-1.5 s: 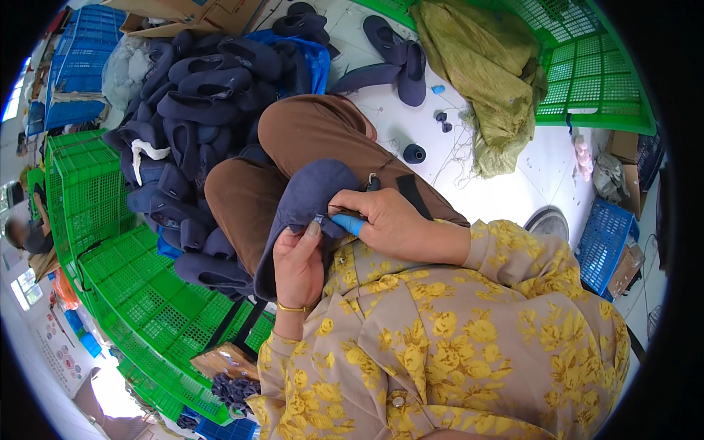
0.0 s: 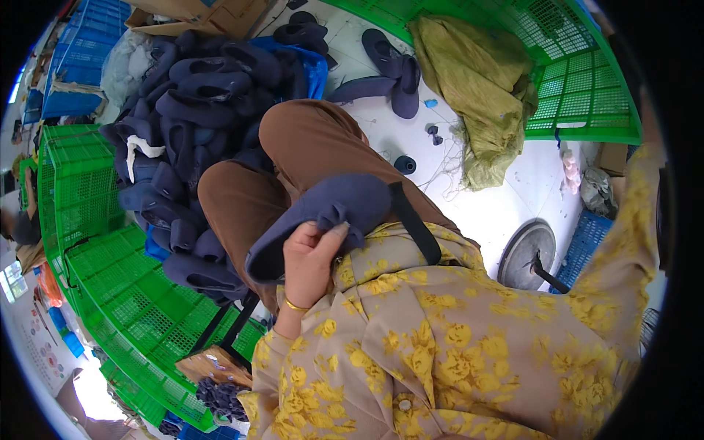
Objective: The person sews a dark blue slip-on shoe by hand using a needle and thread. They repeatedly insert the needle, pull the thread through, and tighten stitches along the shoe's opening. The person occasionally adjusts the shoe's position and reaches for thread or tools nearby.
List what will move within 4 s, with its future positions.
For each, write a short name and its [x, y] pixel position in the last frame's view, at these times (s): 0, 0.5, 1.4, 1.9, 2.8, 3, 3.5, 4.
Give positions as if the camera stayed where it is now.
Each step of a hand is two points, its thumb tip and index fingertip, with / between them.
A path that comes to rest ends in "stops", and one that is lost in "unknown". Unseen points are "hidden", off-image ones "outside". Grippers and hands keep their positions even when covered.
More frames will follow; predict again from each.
dark blue slip-on shoe with bow: [315, 214] [294, 224] [300, 221] [301, 220] [295, 220] [295, 220] [291, 223] [287, 224]
black thread snips: hidden [346, 236] [353, 239] [350, 240] [344, 219] [351, 213] [344, 205] [328, 206]
left hand: [341, 229]/[343, 220] [314, 240]/[313, 228] [317, 235]/[318, 224] [323, 238]/[317, 235] [317, 233]/[319, 234] [317, 232]/[322, 232] [322, 225]/[330, 224] [321, 228]/[326, 228]

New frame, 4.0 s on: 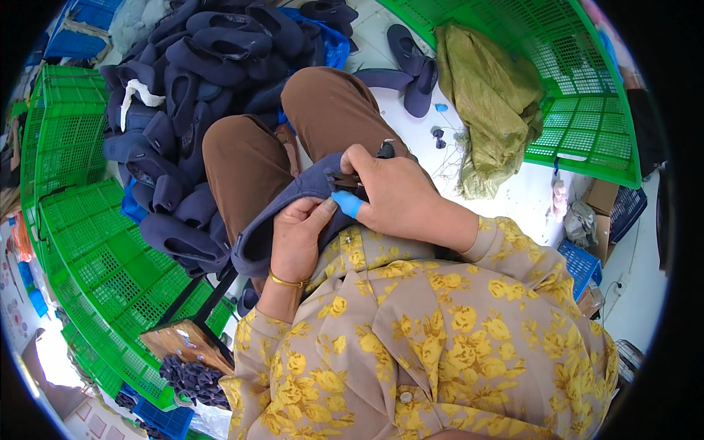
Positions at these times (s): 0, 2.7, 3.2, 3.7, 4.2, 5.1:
dark blue slip-on shoe with bow: [295, 194] [244, 194] [249, 198] [253, 193] [256, 191] [262, 190]
black thread snips: [345, 181] hidden [303, 242] [313, 246] stops
left hand: [332, 204]/[337, 205] [271, 254]/[262, 240] [281, 268]/[268, 259] [282, 266]/[270, 258] [283, 264]/[274, 256] [286, 262]/[278, 255]
right hand: [348, 196]/[354, 167] outside [309, 242]/[287, 242] [324, 247]/[299, 249] [319, 239]/[288, 247] [319, 239]/[292, 247]

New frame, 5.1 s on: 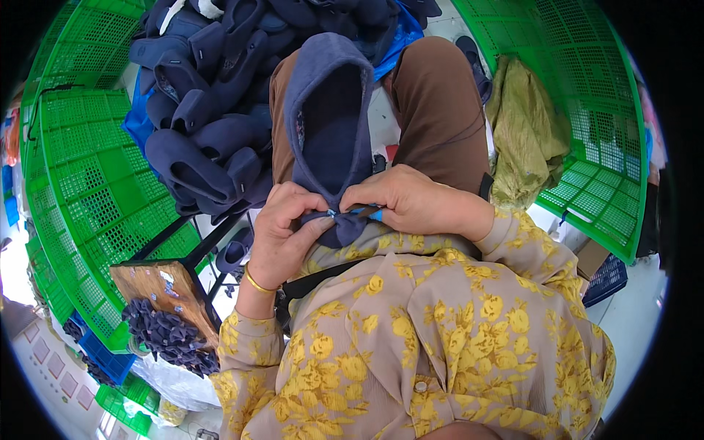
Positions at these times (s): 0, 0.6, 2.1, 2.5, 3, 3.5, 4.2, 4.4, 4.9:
black thread snips: [365, 209] [349, 209] [620, 169] [521, 188] [375, 215] [377, 220] [365, 206] [365, 206] [334, 211]
right hand: [375, 208]/[346, 209] [369, 220]/[344, 200] [652, 228]/[655, 223] unknown

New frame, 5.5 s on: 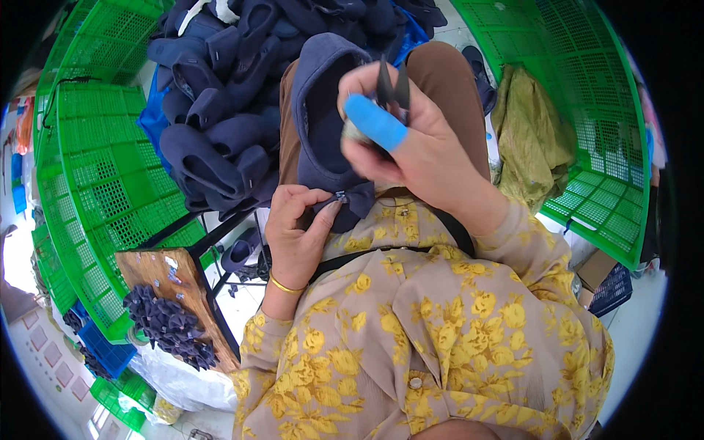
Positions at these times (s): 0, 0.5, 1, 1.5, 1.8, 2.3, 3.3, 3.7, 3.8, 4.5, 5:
dark blue slip-on shoe with bow: [323, 132] [336, 127] [339, 127] [340, 126] [341, 123] [338, 123] [348, 121] [353, 120] [352, 120] [353, 115] [370, 106]
black thread snips: [393, 97] [376, 209] [356, 208] [360, 212] [355, 212] [361, 207] [352, 196] [349, 195] [348, 194] [338, 202] [407, 132]
left hand: [334, 208]/[326, 199] [334, 208]/[327, 201] [332, 210]/[330, 202] [334, 215]/[328, 207] [335, 216]/[331, 209] [330, 211]/[325, 205] [337, 213]/[334, 203] [337, 212]/[336, 202] [337, 213]/[334, 203] [330, 213]/[327, 197] [318, 194]/[325, 186]
right hand: [355, 128]/[347, 123] [391, 211]/[364, 198] [371, 214]/[370, 205] [380, 216]/[365, 202] [371, 213]/[360, 200] [370, 207]/[353, 196] [358, 208]/[349, 180] [345, 205]/[336, 186] [346, 204]/[338, 189] [358, 197]/[345, 190] [367, 148]/[354, 141]

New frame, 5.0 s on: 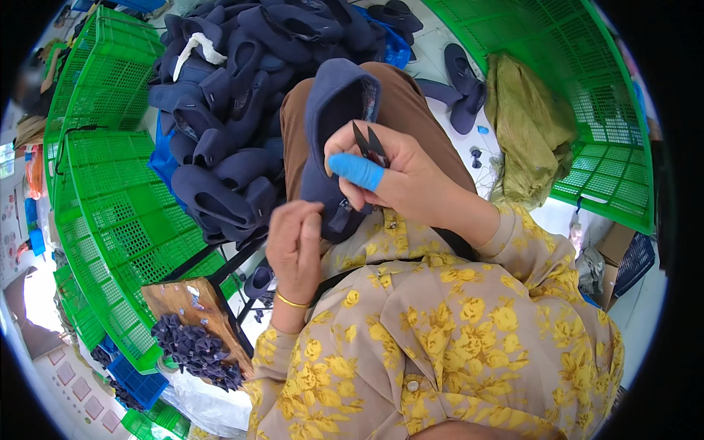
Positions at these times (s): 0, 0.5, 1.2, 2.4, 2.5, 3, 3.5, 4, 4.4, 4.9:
dark blue slip-on shoe with bow: [333, 132] [316, 146] [353, 177] [353, 163] [353, 163] [353, 163] [362, 163] [370, 167] [378, 157] [375, 167]
black thread snips: [371, 148] [440, 169] [406, 180] [410, 161] [443, 150] [459, 166] [446, 186] [451, 168] [454, 156] [473, 124]
left hand: [313, 216]/[318, 208] [336, 187]/[330, 176] [339, 132]/[348, 122] [191, 156]/[201, 158] [199, 145]/[208, 148] [206, 107]/[212, 98] [352, 132]/[347, 138] [360, 139]/[349, 146] [367, 131]/[365, 117] [370, 130]/[366, 133]
right hand: [337, 170]/[326, 165] [405, 183]/[396, 176] [393, 220]/[366, 200] [406, 176]/[393, 159] [415, 164]/[410, 156] [440, 171]/[436, 168] [427, 192]/[425, 189] [565, 241]/[565, 240] [441, 158]/[435, 146] [432, 119]/[443, 139]

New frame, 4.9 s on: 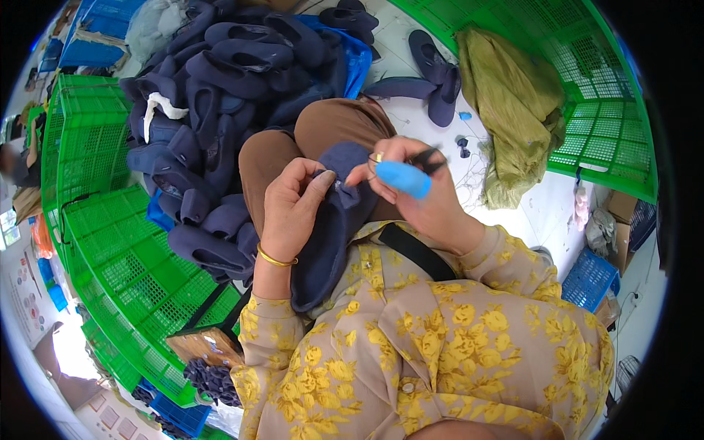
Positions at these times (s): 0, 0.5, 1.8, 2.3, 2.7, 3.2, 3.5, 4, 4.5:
dark blue slip-on shoe with bow: [332, 224] [336, 225] [348, 220] stops
black thread snips: [427, 162] [418, 166] hidden [385, 205] [378, 200] [377, 197] [380, 197] [374, 195] [368, 197]
left hand: [327, 176]/[325, 179] [321, 175]/[321, 180] [331, 192]/[325, 183] [328, 190]/[329, 182] [334, 193]/[335, 184] [328, 189]/[332, 180] stops
right hand: [377, 169]/[395, 187] [383, 182]/[414, 193] [463, 182]/[462, 170] [379, 211]/[373, 212] [372, 205]/[370, 208] [376, 207]/[373, 211] [366, 204]/[363, 202] [362, 203]/[359, 199] [371, 206]/[355, 195]

